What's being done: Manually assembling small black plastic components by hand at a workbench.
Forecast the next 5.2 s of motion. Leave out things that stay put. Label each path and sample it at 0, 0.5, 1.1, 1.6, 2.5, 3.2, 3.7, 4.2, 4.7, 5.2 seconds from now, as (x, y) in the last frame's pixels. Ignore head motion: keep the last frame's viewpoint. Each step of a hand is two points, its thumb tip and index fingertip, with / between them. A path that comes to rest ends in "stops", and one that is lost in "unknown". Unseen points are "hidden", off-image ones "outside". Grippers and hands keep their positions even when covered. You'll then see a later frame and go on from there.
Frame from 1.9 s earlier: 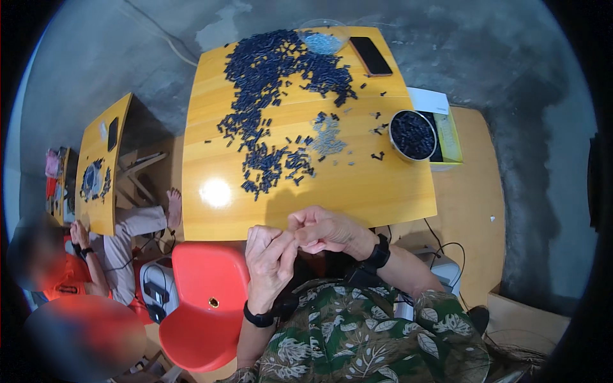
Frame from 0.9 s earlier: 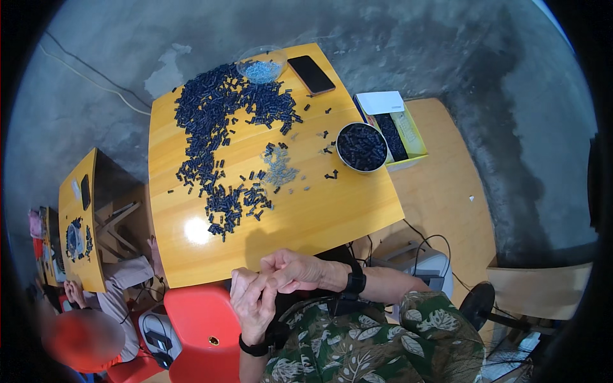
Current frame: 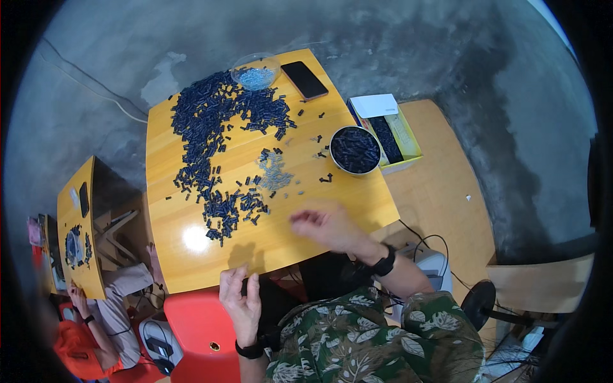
small black plastic sleeve: hidden hidden hidden (243, 198) (257, 270) (261, 267) (252, 264) (256, 261) (261, 257) (261, 257)
left hand: (253, 275)/(247, 267) (243, 271)/(239, 266) (246, 270)/(243, 263) (248, 269)/(246, 263) (257, 274)/(252, 265) (266, 272)/(263, 267) (255, 268)/(251, 264) (258, 265)/(256, 262) (263, 261)/(260, 258) (262, 261)/(260, 258)
right hand: (294, 227)/(292, 220) (341, 154)/(344, 149) (252, 206)/(252, 204) (245, 199)/(249, 197) (260, 270)/(259, 267) (264, 267)/(265, 266) (307, 195)/(306, 192) (294, 230)/(294, 223) (270, 227)/(266, 223) (298, 193)/(297, 189)

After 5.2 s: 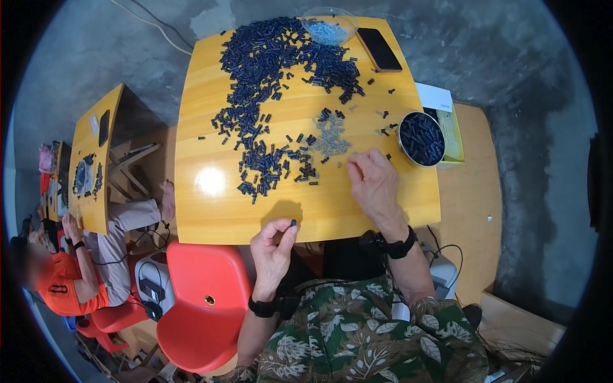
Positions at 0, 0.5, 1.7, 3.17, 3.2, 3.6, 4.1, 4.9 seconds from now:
small black plastic sleeve: (293, 223) (294, 222) (294, 221) (280, 222) (280, 221) (281, 223) (303, 225) hidden
left hand: (293, 228)/(291, 225) (294, 228)/(292, 223) (295, 226)/(293, 223) (282, 228)/(279, 224) (283, 228)/(280, 224) (284, 229)/(280, 225) (303, 232)/(301, 226) (339, 235)/(340, 227)
right hand: (352, 165)/(353, 161) (338, 154)/(337, 152) (333, 153)/(333, 152) (339, 177)/(340, 176) (337, 176)/(337, 175) (321, 174)/(324, 174) (327, 162)/(327, 160) (316, 155)/(308, 152)

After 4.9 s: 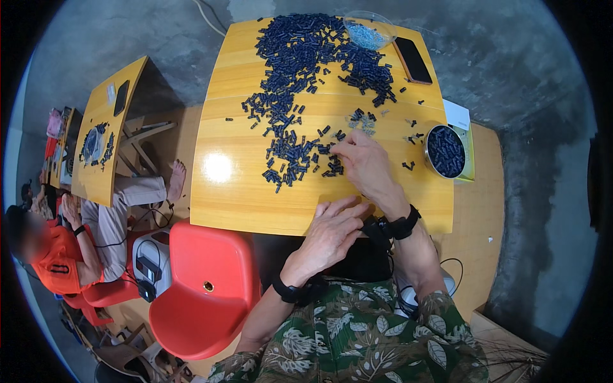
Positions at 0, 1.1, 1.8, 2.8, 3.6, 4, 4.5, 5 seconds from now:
left hand: (357, 234)/(360, 227) (310, 224)/(309, 216) (312, 231)/(312, 225) (316, 223)/(312, 207) (304, 219)/(303, 212) (304, 225)/(304, 215) (306, 233)/(308, 225) (318, 238)/(321, 231)
right hand: (344, 153)/(337, 149) (329, 218)/(332, 215) (326, 217)/(328, 216) (321, 208)/(324, 204) (318, 218)/(320, 215) (320, 224)/(323, 221) (318, 230)/(316, 226) (324, 237)/(326, 237)

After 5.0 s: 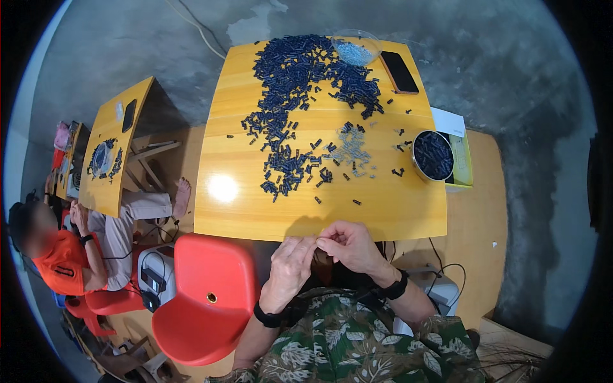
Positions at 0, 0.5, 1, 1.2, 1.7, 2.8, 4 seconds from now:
small black plastic pin: (356, 202) (355, 200) (316, 241) (315, 241) (313, 241) (316, 239) hidden
left hand: (313, 244)/(315, 237) (310, 239)/(311, 232) (307, 243)/(307, 235) (306, 244)/(305, 237) (304, 245)/(304, 237) (305, 242)/(304, 236) (314, 245)/(302, 222)
right hand: (318, 242)/(321, 243) (362, 204)/(362, 197) (326, 240)/(324, 233) (327, 239)/(324, 236) (322, 241)/(321, 236) (322, 234)/(316, 230) (339, 224)/(335, 218)

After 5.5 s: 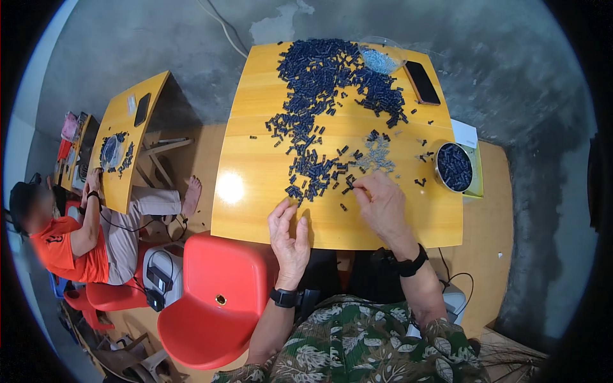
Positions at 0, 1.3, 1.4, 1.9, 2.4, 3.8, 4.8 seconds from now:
small black plastic sleeve: hidden (349, 184) (349, 196) (345, 228) (338, 232) hidden (329, 227)
left hand: (303, 219)/(296, 207) (304, 225)/(300, 213) (315, 229)/(313, 215) (345, 235)/(345, 219) (335, 240)/(337, 231) (340, 238)/(339, 228) (328, 231)/(328, 227)
right hand: (359, 190)/(357, 185) (353, 190)/(354, 185) (353, 201)/(352, 196) (352, 227)/(347, 223) (345, 239)/(348, 232) (346, 235)/(349, 232) (368, 146)/(366, 147)

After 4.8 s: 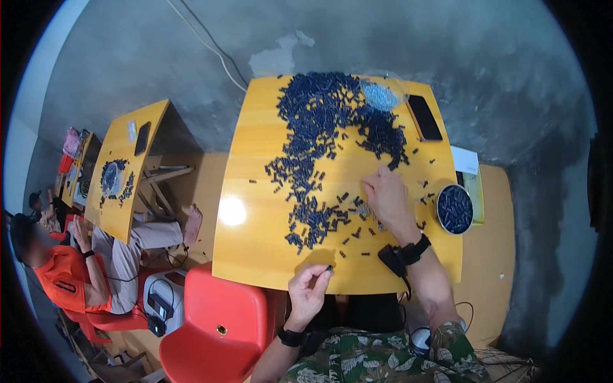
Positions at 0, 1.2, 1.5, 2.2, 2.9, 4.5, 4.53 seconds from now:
small black plastic sleeve: (329, 268) (341, 309) (345, 313) (346, 304) (337, 292) (343, 299) (343, 299)
small black plastic pin: (366, 254) (366, 254) (366, 254) (366, 254) (366, 254) (353, 308) (353, 308)
tiny grey metal spring: hidden (363, 306) (352, 314) hidden hidden hidden hidden
left hand: (328, 272)/(328, 268) (339, 312)/(340, 307) (340, 315)/(341, 310) (339, 305)/(342, 302) (333, 295)/(333, 293) (340, 301)/(336, 299) (339, 301)/(336, 299)
right hand: (368, 185)/(367, 186) (370, 305)/(364, 300) (364, 312)/(359, 306) (355, 303)/(357, 298) (343, 293)/(345, 293) (360, 303)/(357, 299) (360, 303)/(357, 299)

